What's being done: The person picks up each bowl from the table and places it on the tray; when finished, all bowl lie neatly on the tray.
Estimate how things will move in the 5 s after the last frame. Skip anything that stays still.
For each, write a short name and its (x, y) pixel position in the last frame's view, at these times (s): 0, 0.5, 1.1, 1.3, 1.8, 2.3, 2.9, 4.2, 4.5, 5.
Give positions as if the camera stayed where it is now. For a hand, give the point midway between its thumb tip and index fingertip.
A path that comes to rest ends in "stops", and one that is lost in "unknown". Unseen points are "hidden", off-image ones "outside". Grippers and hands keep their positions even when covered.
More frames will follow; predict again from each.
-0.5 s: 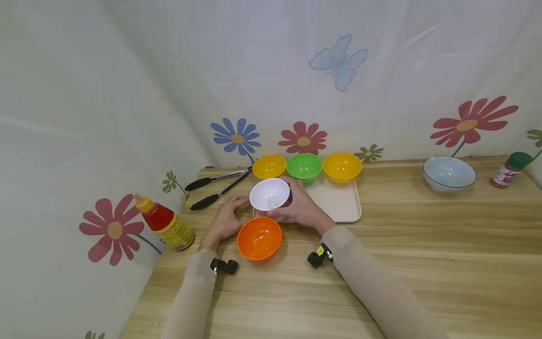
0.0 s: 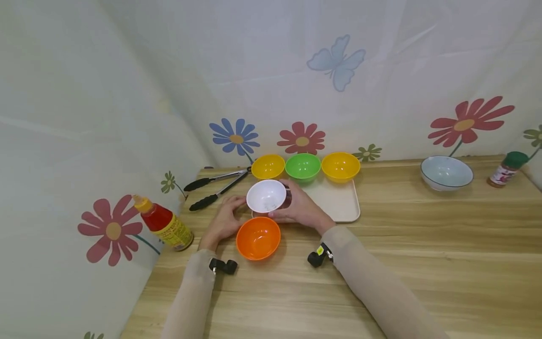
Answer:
light blue ceramic bowl: (446, 173) (446, 173) (446, 173) (446, 173) (446, 173) (446, 173) (446, 173) (447, 172) (448, 172) (441, 162)
right hand: (268, 196) (272, 193) (282, 173) (295, 163) (343, 140) (423, 124) (458, 141) (440, 169) (440, 170) (431, 162)

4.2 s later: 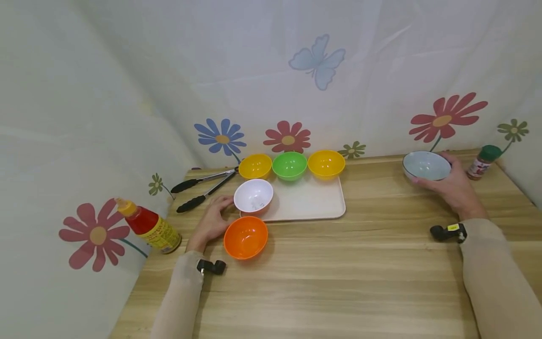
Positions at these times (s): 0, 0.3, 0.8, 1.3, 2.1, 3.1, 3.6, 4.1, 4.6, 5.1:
light blue ceramic bowl: (426, 168) (427, 167) (419, 158) (385, 149) (351, 154) (305, 162) (297, 173) (294, 187) (292, 195) (293, 196)
right hand: (421, 164) (421, 165) (412, 158) (378, 149) (344, 156) (301, 163) (293, 172) (289, 186) (289, 194) (289, 194)

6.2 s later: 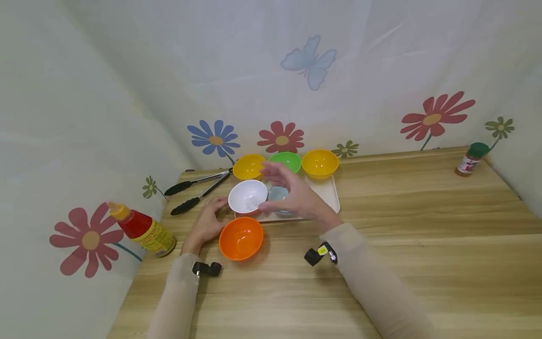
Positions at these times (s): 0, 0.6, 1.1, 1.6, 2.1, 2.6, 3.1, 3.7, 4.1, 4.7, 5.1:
orange plastic bowl: (241, 238) (241, 238) (241, 238) (241, 239) (243, 234) (256, 206) (283, 179) (318, 165) (334, 165) (334, 180) (329, 188)
right hand: (256, 184) (239, 218) (240, 229) (242, 234) (242, 231) (257, 204) (282, 180) (316, 167) (331, 167) (331, 180) (327, 187)

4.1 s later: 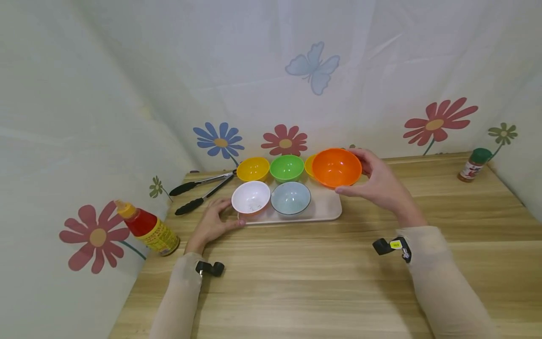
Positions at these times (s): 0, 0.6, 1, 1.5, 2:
orange plastic bowl: (336, 168) (336, 183) (332, 190) (330, 194) (329, 196)
right hand: (333, 169) (333, 183) (330, 189) (328, 194) (326, 195)

